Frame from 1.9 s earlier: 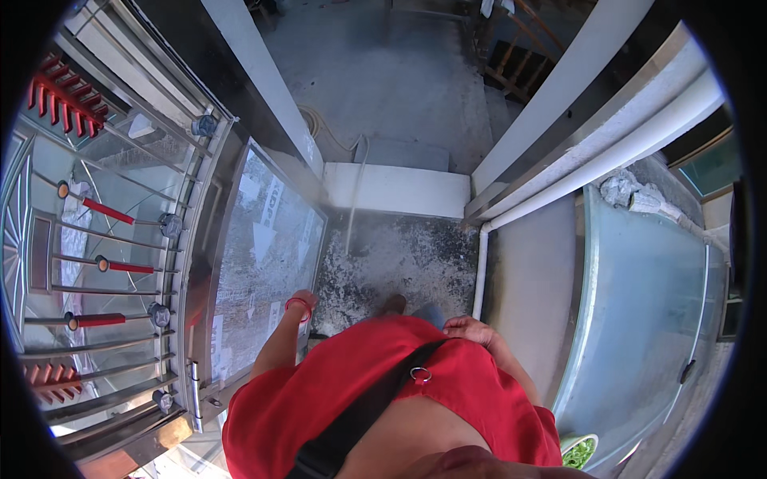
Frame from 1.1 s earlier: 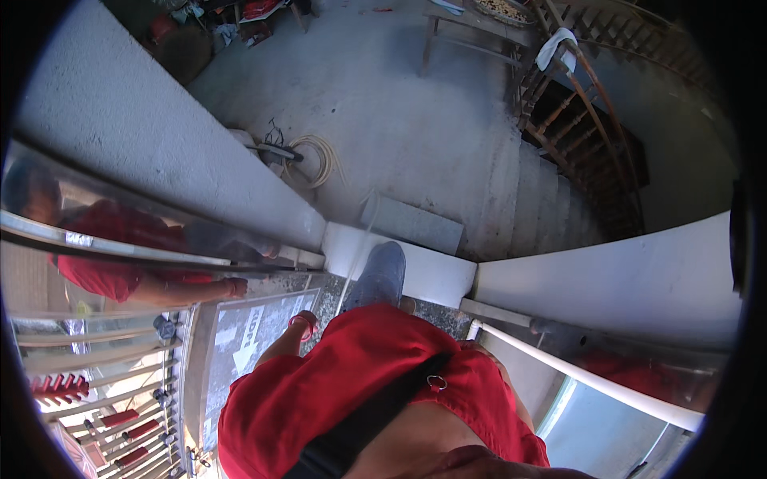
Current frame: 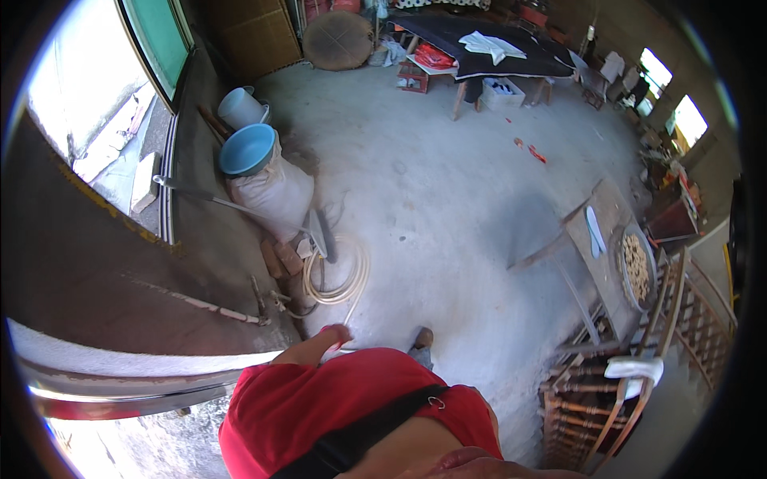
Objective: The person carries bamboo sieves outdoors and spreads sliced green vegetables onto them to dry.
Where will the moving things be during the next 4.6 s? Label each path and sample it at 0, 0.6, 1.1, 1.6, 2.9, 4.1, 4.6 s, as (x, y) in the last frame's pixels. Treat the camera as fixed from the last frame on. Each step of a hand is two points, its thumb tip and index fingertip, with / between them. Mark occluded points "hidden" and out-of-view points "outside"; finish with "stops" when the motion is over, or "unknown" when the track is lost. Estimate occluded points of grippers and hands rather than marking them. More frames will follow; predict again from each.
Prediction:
left hand: (354, 343)/(348, 343) (362, 312)/(360, 313) (350, 206)/(349, 206) (349, 203)/(346, 210) (306, 126)/(304, 128) (258, 90)/(260, 91) (229, 78)/(231, 81)
right hand: (456, 386)/(453, 387) (458, 249)/(457, 254) (442, 158)/(442, 164) (417, 104)/(418, 109) (327, 42)/(329, 45) (257, 38)/(259, 39) (233, 47)/(235, 48)

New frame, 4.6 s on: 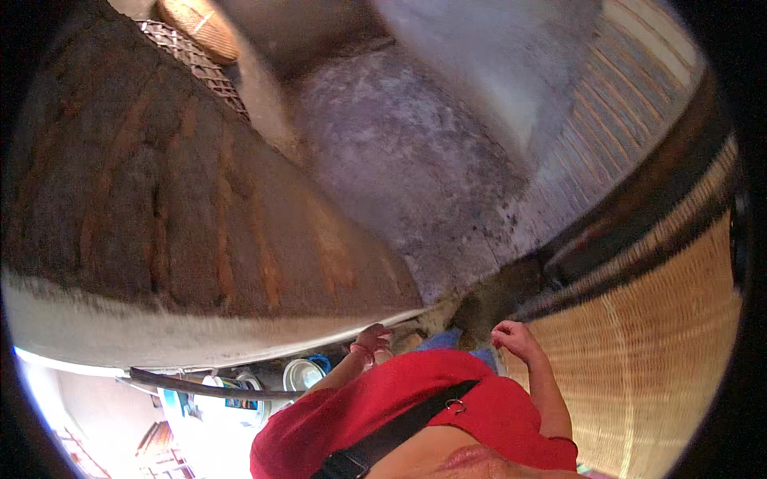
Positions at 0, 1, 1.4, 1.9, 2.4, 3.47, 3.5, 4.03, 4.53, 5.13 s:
light golden bamboo sieve: (199, 26) (199, 26) (199, 26) (199, 26) (199, 26) (173, 65) (172, 66) (174, 61) (208, 58) (264, 44)
left hand: (383, 329)/(388, 329) (407, 304)/(408, 305) (392, 189)/(397, 192) (391, 211)/(394, 217) (299, 91)/(303, 96) (212, 94)/(213, 101) (211, 94)/(212, 101) (198, 61)/(194, 66) (211, 48)/(214, 53) (266, 17)/(276, 17)
right hand: (492, 335)/(492, 338) (440, 150)/(444, 156) (431, 80)/(434, 85) (396, 56)/(400, 59) (354, 28)/(357, 30) (196, 25)/(197, 24) (195, 26)/(196, 25) (199, 16)/(197, 17) (223, 59)/(224, 60) (266, 64)/(268, 67)

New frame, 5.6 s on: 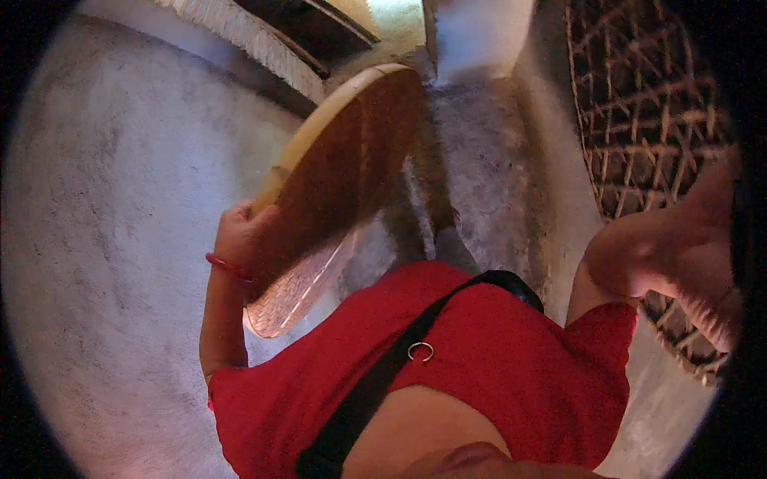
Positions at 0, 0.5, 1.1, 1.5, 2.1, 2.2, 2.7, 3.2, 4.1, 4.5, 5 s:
light golden bamboo sieve: (333, 192) (276, 192) (320, 89) (329, 7) outside outside outside outside outside outside outside
left hand: (280, 210)/(285, 205) (210, 224)/(221, 217) (289, 87)/(296, 83) outside outside outside outside outside outside outside outside

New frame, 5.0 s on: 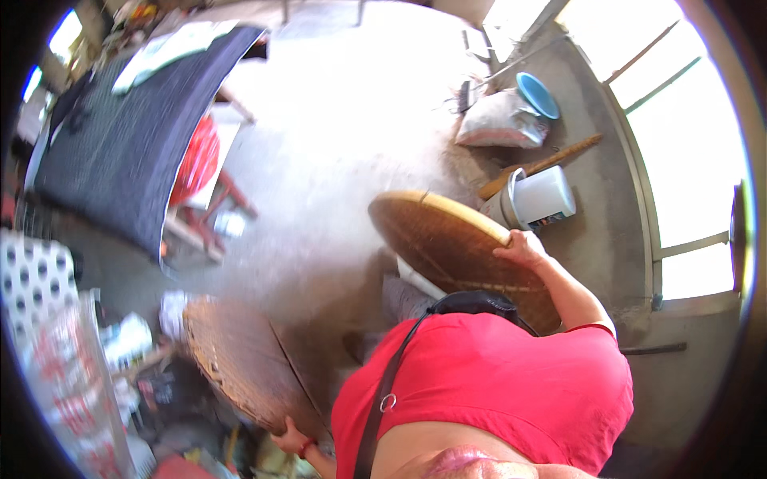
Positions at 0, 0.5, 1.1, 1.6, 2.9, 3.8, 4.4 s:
light golden bamboo sieve: (465, 261) (471, 168) (467, 64) (468, 26) outside (559, 29) (569, 51)
worn dark brown bamboo sieve: (258, 369) (279, 242) (348, 83) (370, 29) outside (519, 16) (537, 31)
left hand: (287, 417)/(271, 431) (285, 265)/(256, 269) (335, 66)/(319, 63) (367, 9)/(357, 4) outside outside (540, 12)/(538, 10)
right hand: (495, 254)/(512, 244) (489, 165)/(495, 175) (484, 68)/(489, 77) (482, 29)/(486, 35) (527, 1)/(529, 4) (565, 32)/(567, 34) (578, 54)/(579, 59)

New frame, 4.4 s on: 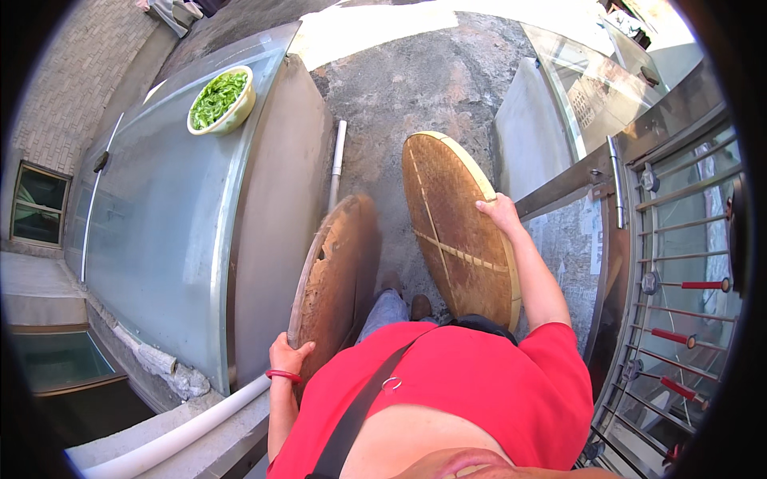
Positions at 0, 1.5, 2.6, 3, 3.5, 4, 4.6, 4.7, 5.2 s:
light golden bamboo sieve: (459, 234) (422, 3) outside outside (292, 2) (244, 8) (161, 41) (149, 62) (142, 82)
worn dark brown bamboo sieve: (336, 287) outside (205, 44) (166, 69) (187, 110) (190, 109) (191, 102) (192, 107) (210, 115)
left hand: (312, 345)/(295, 341) outside unknown
right hand: (478, 205)/(489, 204) (461, 11)/(462, 11) outside outside outside outside (174, 29)/(172, 29) (165, 54)/(165, 53) (159, 84)/(159, 85)

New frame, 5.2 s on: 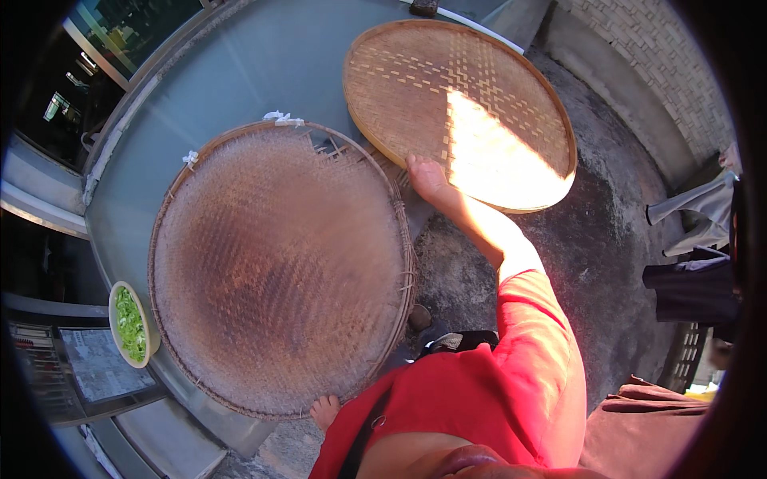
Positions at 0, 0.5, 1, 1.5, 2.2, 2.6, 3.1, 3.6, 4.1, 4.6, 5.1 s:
light golden bamboo sieve: (461, 114) (443, 109) (431, 122) stops
worn dark brown bamboo sieve: (280, 269) (277, 270) (274, 283) (265, 290) stops
cream plastic basin: (133, 325) (133, 325) (133, 325) (133, 325) (133, 325) (133, 325) (132, 345) (152, 409) (162, 384) (166, 381) (166, 388)
sliced green vegetables: (129, 325) (129, 325) (129, 325) (129, 325) (129, 325) (132, 327) (130, 345) (150, 412) (175, 374) (190, 362) (184, 372)
left hand: (347, 401)/(332, 402) (363, 395)/(346, 398) (380, 374)/(363, 376) (311, 467)/(303, 461) (197, 423)/(200, 415) (150, 343)/(157, 337) (137, 359)/(139, 351) (149, 404)/(150, 386) (154, 381)/(156, 364) (156, 382)/(156, 369) (148, 388)/(147, 380)
right hand: (415, 168)/(416, 167) (404, 169)/(407, 158) (402, 248)/(404, 233) (328, 299)/(326, 284) (232, 423)/(233, 417) (239, 416)/(243, 411) (195, 396)/(196, 377) (178, 409)/(148, 388) (190, 372)/(169, 346) (240, 303)/(230, 290) (225, 380)/(228, 383)

